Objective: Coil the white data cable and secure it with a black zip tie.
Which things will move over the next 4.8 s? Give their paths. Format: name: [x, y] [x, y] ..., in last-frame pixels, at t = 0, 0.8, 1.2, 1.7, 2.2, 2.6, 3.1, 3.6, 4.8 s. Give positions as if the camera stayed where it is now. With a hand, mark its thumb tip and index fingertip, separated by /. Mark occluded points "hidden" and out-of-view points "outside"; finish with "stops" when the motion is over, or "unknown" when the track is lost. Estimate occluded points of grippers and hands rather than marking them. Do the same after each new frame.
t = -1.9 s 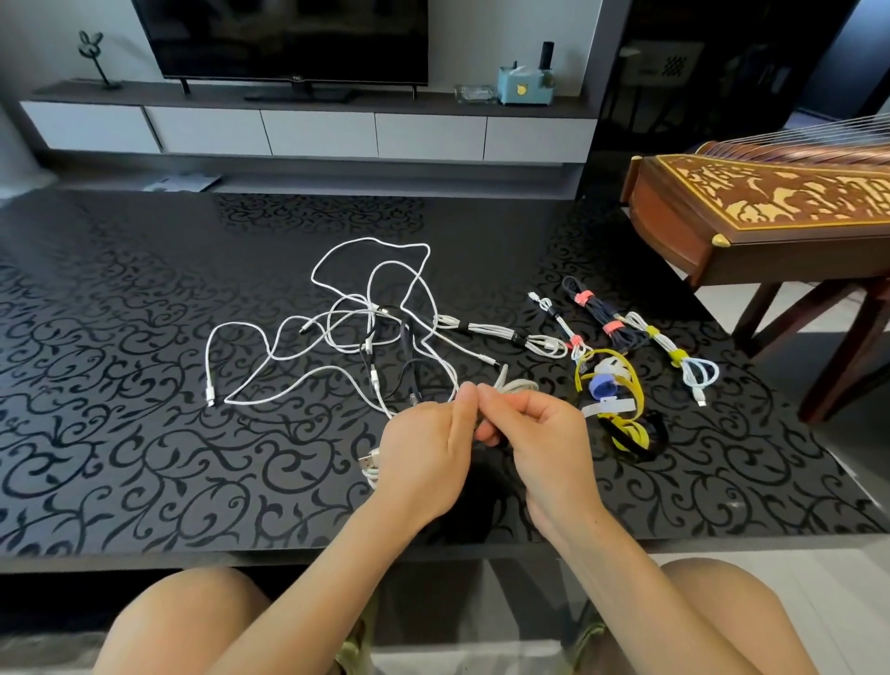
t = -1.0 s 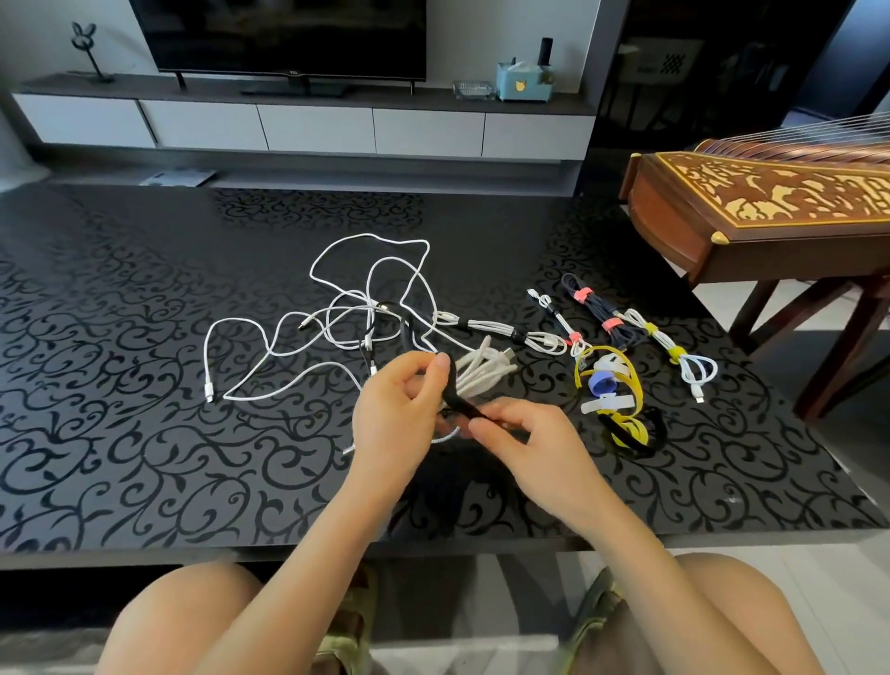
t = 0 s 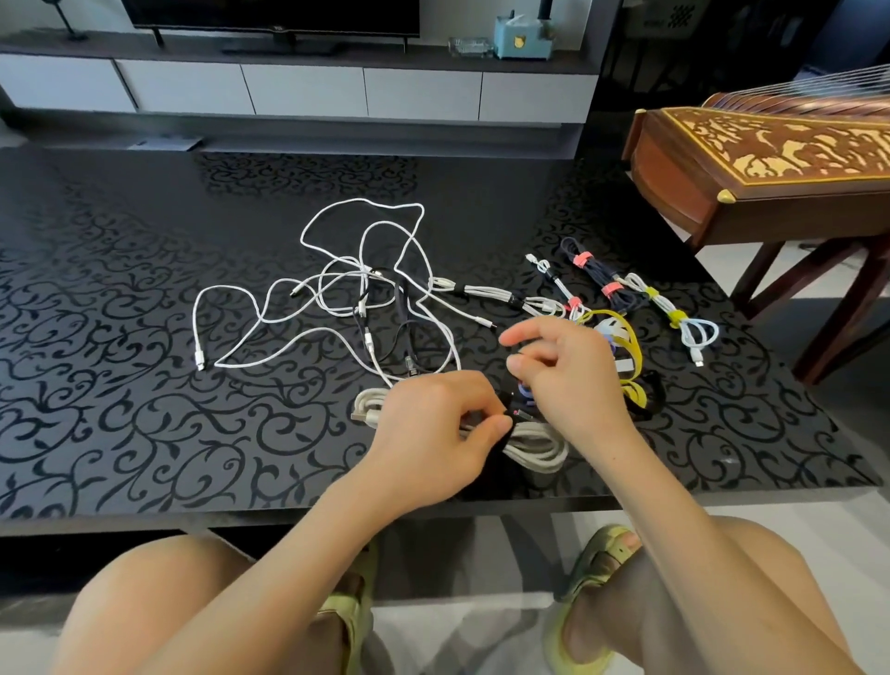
thick white data cable bundle: [480, 434] [479, 441] [494, 444] [471, 427] [433, 401] [437, 410] [426, 421] [459, 415] [451, 369]
black hook-and-loop tie: [503, 425] [502, 395] [486, 387] [567, 333] [505, 366] [491, 380] [499, 362] [460, 353] [465, 363]
left hand: [512, 412]/[500, 425] [496, 417]/[495, 422] [494, 426]/[502, 427] [465, 380]/[497, 388] [342, 296]/[470, 341] [373, 293]/[471, 360] [376, 315]/[464, 380] [473, 402]/[490, 392] [434, 333]/[445, 356]
right hand: [513, 355]/[499, 340] [507, 354]/[494, 349] [502, 329]/[494, 323] [551, 340]/[553, 299] [538, 345]/[523, 339] [515, 374]/[492, 378] [501, 370]/[497, 384] [474, 360]/[461, 377] [461, 369]/[465, 388]

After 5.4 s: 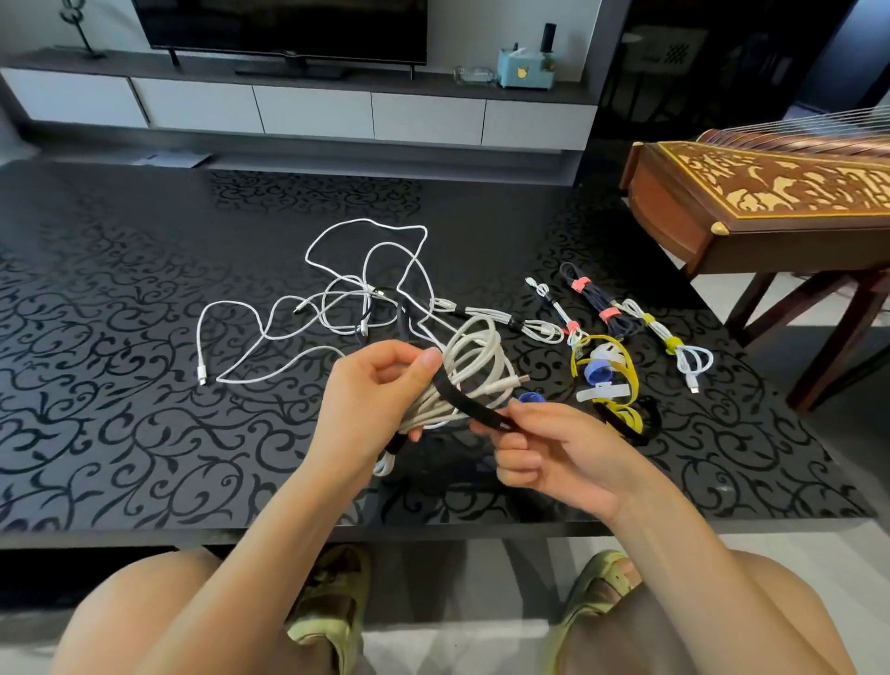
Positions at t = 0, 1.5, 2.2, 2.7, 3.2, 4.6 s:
thick white data cable bundle: [442, 394] [457, 507] [480, 482] [451, 478] [455, 412] [673, 348]
black hook-and-loop tie: [466, 402] [474, 471] [500, 462] [475, 456] [475, 384] [665, 321]
left hand: [442, 349]/[446, 372] [505, 458]/[515, 471] [507, 453]/[507, 468] [494, 438]/[509, 442] [468, 389]/[484, 387] [441, 341]/[455, 361]
right hand: [496, 411]/[469, 428] [496, 394]/[510, 385] [504, 388]/[539, 376] [503, 428]/[547, 412] [534, 379]/[548, 397] [640, 312]/[690, 339]

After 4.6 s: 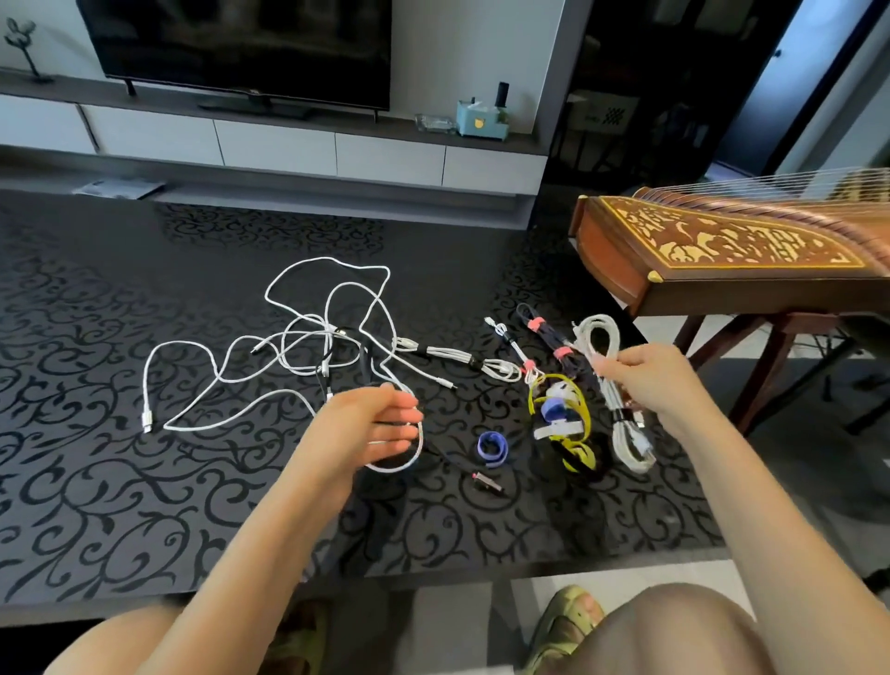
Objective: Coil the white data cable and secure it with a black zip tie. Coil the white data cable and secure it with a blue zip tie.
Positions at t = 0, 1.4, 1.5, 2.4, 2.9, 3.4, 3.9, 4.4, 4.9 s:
thick white data cable bundle: [616, 397] hidden hidden hidden [733, 409] stops
black hook-and-loop tie: [609, 370] hidden hidden hidden hidden [679, 407] [679, 407] hidden hidden
white USB data cable: [363, 320] [367, 225] [339, 148] [337, 33] [253, 125] [246, 106] [244, 160] outside outside
left hand: [405, 384]/[419, 404] [323, 240]/[321, 233] [287, 150]/[309, 165] outside outside outside outside outside outside
right hand: [590, 354]/[634, 379] [374, 123]/[363, 154] outside/[362, 1] outside outside/[210, 115] [158, 41]/[127, 110] [296, 252]/[285, 279] outside outside

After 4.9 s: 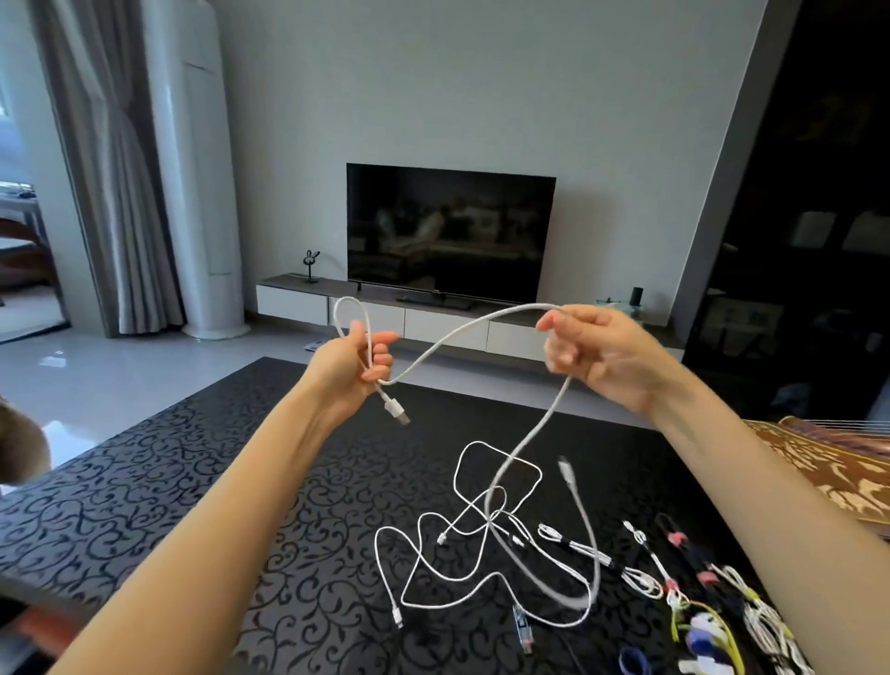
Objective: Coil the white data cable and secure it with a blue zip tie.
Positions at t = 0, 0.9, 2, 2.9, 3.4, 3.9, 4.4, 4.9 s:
white USB data cable: [535, 309] [515, 431] [518, 436] [485, 496] [534, 525] [553, 535] [567, 617] [596, 667]
left hand: [362, 324]/[392, 339] [544, 437]/[520, 440] [568, 441]/[532, 454] [533, 439]/[504, 487] [570, 494]/[548, 543] [578, 490]/[597, 532] [590, 603]/[569, 639] [604, 642]/outside
right hand: [546, 318]/[534, 332] [523, 345]/[518, 385] [532, 376]/[545, 360] [566, 514]/[560, 516] [570, 435]/[597, 461] [584, 424]/[593, 465] [579, 556]/[572, 607] [619, 625]/[613, 659]

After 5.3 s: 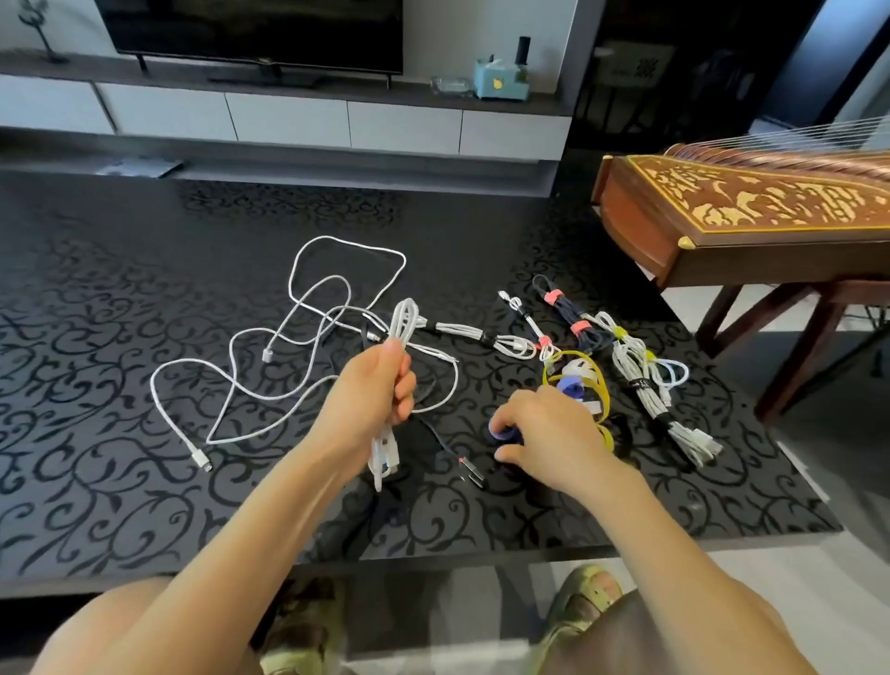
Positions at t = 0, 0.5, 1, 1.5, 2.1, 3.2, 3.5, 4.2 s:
white USB data cable: [389, 394] [419, 409] [409, 431] [414, 458] [399, 401] [446, 476] [448, 493] [450, 486]
blue hook-and-loop tie: [503, 431] [478, 425] [449, 373] [458, 358] [387, 363] [442, 457] [444, 478] [441, 480]
left hand: [397, 333]/[399, 370] [466, 393]/[461, 415] [429, 366]/[443, 394] [452, 372]/[448, 402] [379, 368]/[392, 416] [441, 445]/[421, 481] [447, 461]/[429, 497] [452, 452]/[422, 489]
right hand: [489, 437]/[493, 427] [468, 394]/[472, 408] [440, 400]/[436, 384] [448, 350]/[444, 379] [407, 379]/[385, 368] [469, 422]/[434, 406] [456, 434]/[457, 441] [452, 420]/[449, 440]

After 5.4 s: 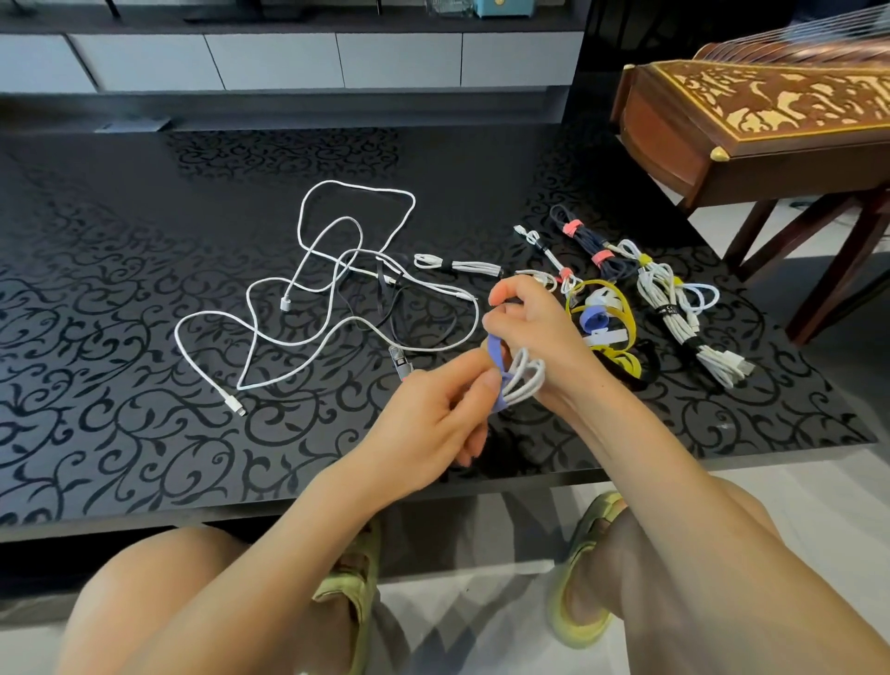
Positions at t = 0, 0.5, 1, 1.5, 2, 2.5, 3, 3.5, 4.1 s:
white USB data cable: [503, 387] [496, 377] [461, 381] [441, 383] [420, 358] [424, 371] [428, 377] [436, 369] [429, 360]
blue hook-and-loop tie: [496, 365] [500, 356] [491, 349] [476, 335] [454, 338] [461, 352] [460, 306] [469, 318] [450, 324]
left hand: [489, 371]/[490, 407] [484, 364]/[484, 370] [476, 355]/[473, 376] [447, 326]/[473, 349] [424, 313]/[439, 315] [438, 324]/[443, 335] [459, 335]/[457, 358] [456, 321]/[473, 336] [431, 320]/[376, 323]
right hand: [492, 324]/[488, 306] [511, 313]/[504, 290] [520, 313]/[518, 283] [516, 340]/[493, 331] [494, 370]/[475, 367] [457, 384]/[460, 376] [487, 338]/[446, 333] [469, 320]/[456, 322] [453, 338]/[436, 360]

